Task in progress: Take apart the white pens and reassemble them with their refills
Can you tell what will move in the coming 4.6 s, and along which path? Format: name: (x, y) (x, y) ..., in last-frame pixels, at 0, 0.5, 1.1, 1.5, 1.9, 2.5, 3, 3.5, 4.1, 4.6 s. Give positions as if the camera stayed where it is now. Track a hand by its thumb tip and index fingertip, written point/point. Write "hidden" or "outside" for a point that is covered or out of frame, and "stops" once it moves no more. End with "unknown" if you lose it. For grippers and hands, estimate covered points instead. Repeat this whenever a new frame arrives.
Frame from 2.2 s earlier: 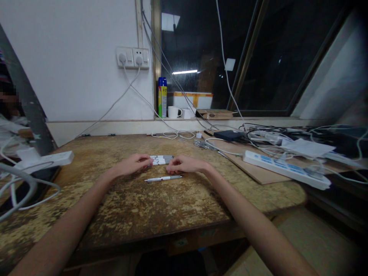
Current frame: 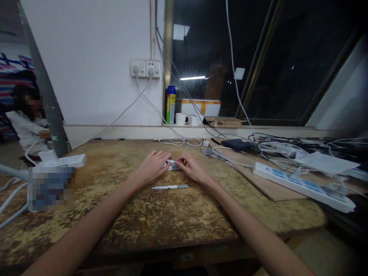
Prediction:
white pen with grey grip: (170, 163) (170, 165) (169, 164) (169, 165) (169, 165) (169, 165) (170, 165) (169, 167) (161, 162) (161, 163)
left hand: (173, 164)/(172, 161) (167, 165)/(168, 166) (166, 163)/(165, 168) (167, 164)/(165, 169) (167, 164)/(166, 169) (167, 165)/(165, 171) (169, 165)/(163, 174) (170, 165)/(166, 176) (166, 164)/(170, 162) (166, 164)/(169, 161)
right hand: (176, 163)/(176, 163) (175, 166)/(175, 171) (172, 167)/(173, 164) (171, 168)/(172, 165) (171, 167)/(171, 166) (171, 167)/(171, 166) (172, 169)/(174, 168) (174, 168)/(175, 167) (182, 155)/(181, 154) (179, 159)/(177, 161)

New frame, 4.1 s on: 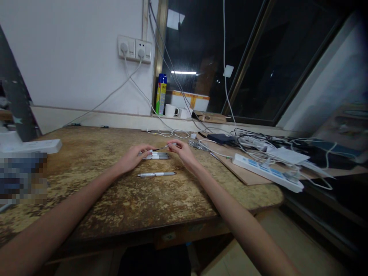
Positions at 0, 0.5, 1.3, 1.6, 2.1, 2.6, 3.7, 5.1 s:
white pen with grey grip: (147, 151) (147, 152) (141, 147) stops
thin pen refill: (160, 149) (159, 150) (162, 142) (161, 144) (161, 143) stops
left hand: (152, 152)/(157, 151) (152, 152)/(156, 151) (147, 148)/(150, 147) (145, 149)/(149, 146) (144, 149)/(149, 145) (145, 148)/(149, 145) stops
right hand: (169, 145)/(168, 144) (166, 149)/(163, 150) (172, 141)/(171, 147) (170, 144)/(170, 146) (170, 143)/(170, 145) (174, 139)/(172, 147) (171, 143)/(170, 144) (175, 140)/(173, 149)

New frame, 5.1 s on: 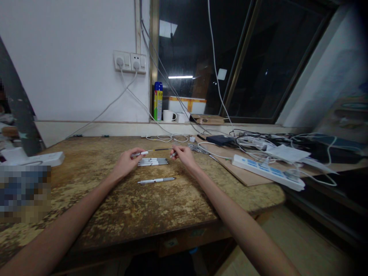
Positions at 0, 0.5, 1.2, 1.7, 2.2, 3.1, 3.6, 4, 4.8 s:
white pen with grey grip: (140, 153) (141, 153) (146, 155) (148, 157) (145, 156) (152, 157) stops
left hand: (146, 154)/(147, 153) (147, 153)/(147, 152) (151, 157)/(153, 154) (152, 158)/(155, 156) (150, 157)/(152, 154) (153, 159)/(155, 157) (154, 160)/(156, 158) (154, 160)/(155, 159) (156, 163)/(156, 161)
right hand: (173, 146)/(171, 155) (173, 145)/(172, 155) (165, 151)/(164, 155) (164, 152)/(163, 157) (171, 148)/(168, 148) (161, 154)/(160, 153) (163, 152)/(160, 156) (162, 152)/(164, 160) (164, 155)/(160, 155)

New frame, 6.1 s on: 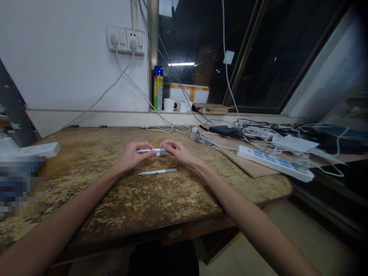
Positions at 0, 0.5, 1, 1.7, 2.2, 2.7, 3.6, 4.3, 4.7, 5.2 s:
white pen with grey grip: (155, 150) (151, 144) (154, 138) (171, 139) (173, 137) (173, 137) stops
left hand: (157, 152)/(156, 153) (153, 144)/(155, 143) (149, 137)/(154, 143) (141, 143)/(145, 147) (143, 145)/(146, 151) stops
right hand: (162, 145)/(160, 150) (159, 147)/(156, 147) (155, 119)/(155, 129) (179, 123)/(177, 126) (183, 121)/(179, 124) (184, 120)/(180, 124) (185, 119)/(181, 122) stops

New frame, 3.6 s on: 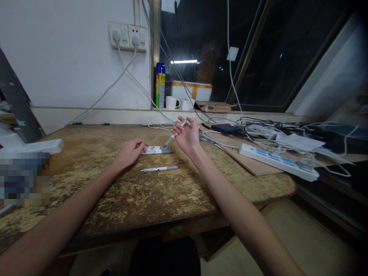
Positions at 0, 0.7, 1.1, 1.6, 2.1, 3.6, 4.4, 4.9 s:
white pen with grey grip: (175, 133) (176, 132) (176, 132) (176, 131) (171, 132) (160, 164) stops
left hand: (145, 143)/(148, 150) (145, 144)/(147, 151) (145, 144)/(148, 150) (145, 144)/(148, 151) (147, 142)/(150, 134) (150, 164)/(151, 167) (149, 151)/(151, 151) (152, 155)/(153, 153)
right hand: (187, 116)/(183, 119) (187, 115)/(182, 119) (190, 115)/(183, 118) (189, 115)/(185, 118) (171, 119)/(170, 121) (169, 165)/(168, 166) (174, 152)/(169, 151) (171, 154)/(169, 152)

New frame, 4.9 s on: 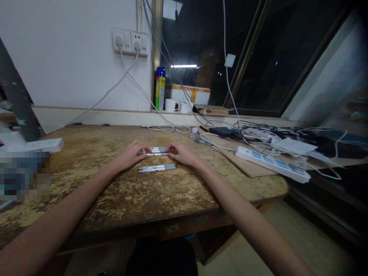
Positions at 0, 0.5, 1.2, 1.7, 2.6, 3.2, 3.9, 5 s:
white pen with grey grip: (156, 154) (156, 150) (158, 149) (158, 148) (157, 149) (158, 148) (157, 143) (154, 147)
left hand: (150, 156)/(151, 154) (153, 153)/(156, 151) (153, 148)/(152, 152) (153, 146)/(150, 156) (155, 148)/(155, 154) (154, 148)/(153, 155) (153, 143)/(150, 152) (151, 151)/(156, 150)
right hand: (170, 155)/(167, 153) (167, 150)/(166, 151) (169, 151)/(167, 154) (169, 148)/(166, 151) (161, 151)/(161, 151) (163, 148)/(162, 152) (161, 146)/(160, 144) (158, 151)/(158, 145)

